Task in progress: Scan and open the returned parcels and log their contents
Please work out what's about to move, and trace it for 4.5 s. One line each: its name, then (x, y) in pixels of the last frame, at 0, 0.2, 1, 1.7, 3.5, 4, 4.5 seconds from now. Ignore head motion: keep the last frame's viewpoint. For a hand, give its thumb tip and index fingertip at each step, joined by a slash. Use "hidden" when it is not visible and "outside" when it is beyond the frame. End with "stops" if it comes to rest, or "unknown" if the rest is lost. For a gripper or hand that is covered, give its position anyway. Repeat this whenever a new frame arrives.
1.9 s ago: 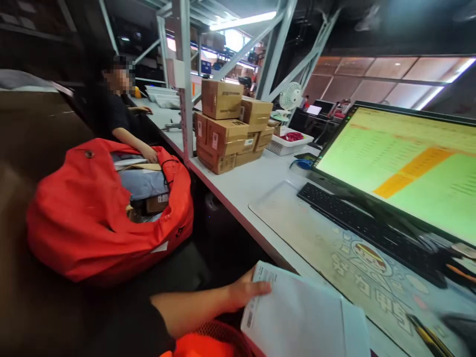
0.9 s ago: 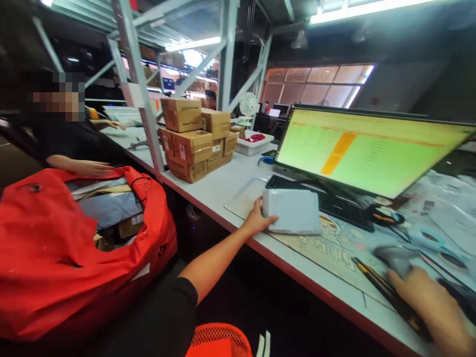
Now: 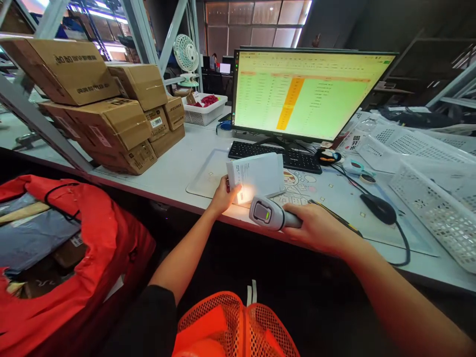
grey barcode scanner: (272, 215) (310, 183) (343, 191) (343, 191) hidden hidden hidden
right hand: (281, 225)/(279, 217) (307, 194)/(314, 194) (283, 172)/(290, 163) (281, 151)/(282, 155) (229, 196)/(233, 198) (233, 197)/(238, 197) (231, 199)/(238, 196)

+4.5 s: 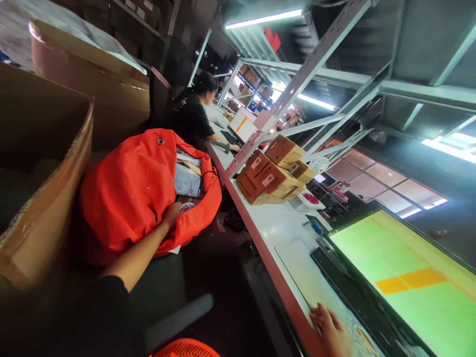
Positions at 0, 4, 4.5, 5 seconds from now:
grey plastic mailer bag: hidden (299, 325) (339, 307) (342, 322)
left hand: (186, 207)/(183, 212) (267, 316)/(267, 308) (313, 278)/(301, 271) (311, 295)/(311, 256)

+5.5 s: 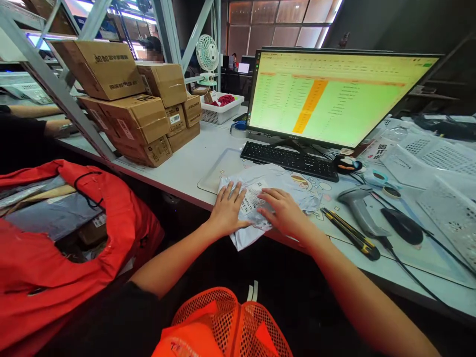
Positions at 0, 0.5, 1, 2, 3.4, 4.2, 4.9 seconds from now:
grey barcode scanner: (362, 210) (362, 210) (357, 203) (336, 186) (385, 214) stops
grey plastic mailer bag: (266, 201) (266, 208) (268, 208) (267, 211) (267, 211) (273, 192) (268, 207)
black and yellow utility knife: (352, 234) (352, 234) (352, 234) (352, 234) (352, 234) (360, 221) (273, 204)
left hand: (252, 224)/(245, 189) (251, 214)/(241, 180) (251, 215)/(240, 180) (250, 213)/(239, 182) (246, 205)/(241, 184) (230, 190)/(234, 187) (234, 172)/(237, 174)
right hand: (258, 210)/(254, 199) (271, 223)/(272, 198) (342, 208)/(352, 209) (331, 197)/(337, 200) (313, 181)/(314, 180) (353, 221)/(349, 210) (281, 212)/(263, 194)

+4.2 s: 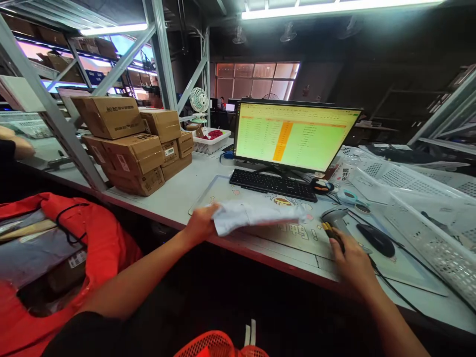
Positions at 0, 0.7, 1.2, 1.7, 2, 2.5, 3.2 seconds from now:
grey plastic mailer bag: (258, 214) (256, 229) (235, 228) (238, 232) (238, 231) (235, 229) (232, 218)
black and yellow utility knife: (334, 236) (258, 225) (316, 231) (267, 222) (255, 222) (315, 235) (317, 238)
left hand: (220, 214)/(224, 211) (223, 197)/(225, 199) (204, 200)/(197, 190) (225, 213)/(226, 215) (228, 217)/(229, 219) (234, 219)/(230, 220) (211, 186)/(211, 188)
right hand: (332, 237)/(328, 227) (266, 232)/(249, 217) (315, 234)/(314, 228) (263, 223)/(264, 219) (256, 219)/(259, 217) (294, 226)/(298, 223) (220, 244)/(226, 247)

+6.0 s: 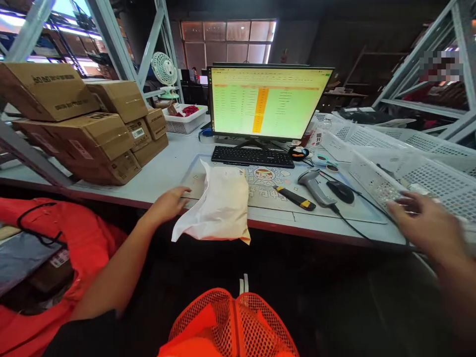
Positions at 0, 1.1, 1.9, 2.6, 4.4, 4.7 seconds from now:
grey barcode scanner: (315, 187) (315, 187) (305, 190) (293, 193) (318, 186) (318, 186)
cream white labelled pouch: (218, 204) (218, 205) (219, 205) (218, 206) (222, 212) (222, 213)
left hand: (191, 198)/(194, 190) (247, 229)/(252, 205) (247, 228)/(252, 208) (248, 228)/(252, 209) (201, 193)/(199, 199) (201, 193)/(200, 198)

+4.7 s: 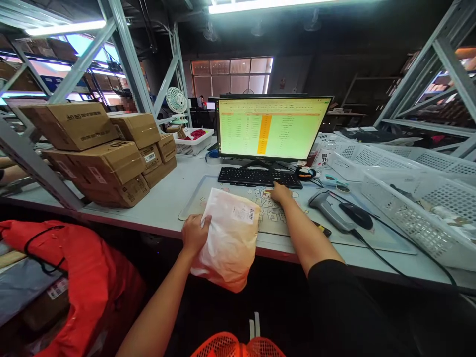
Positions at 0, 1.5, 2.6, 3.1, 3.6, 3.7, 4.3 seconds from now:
left hand: (207, 216)/(206, 221) (206, 221)/(203, 224) (236, 176)/(232, 172) stops
right hand: (265, 190)/(273, 186) outside (347, 213)/(355, 208) (347, 215)/(349, 208) stops

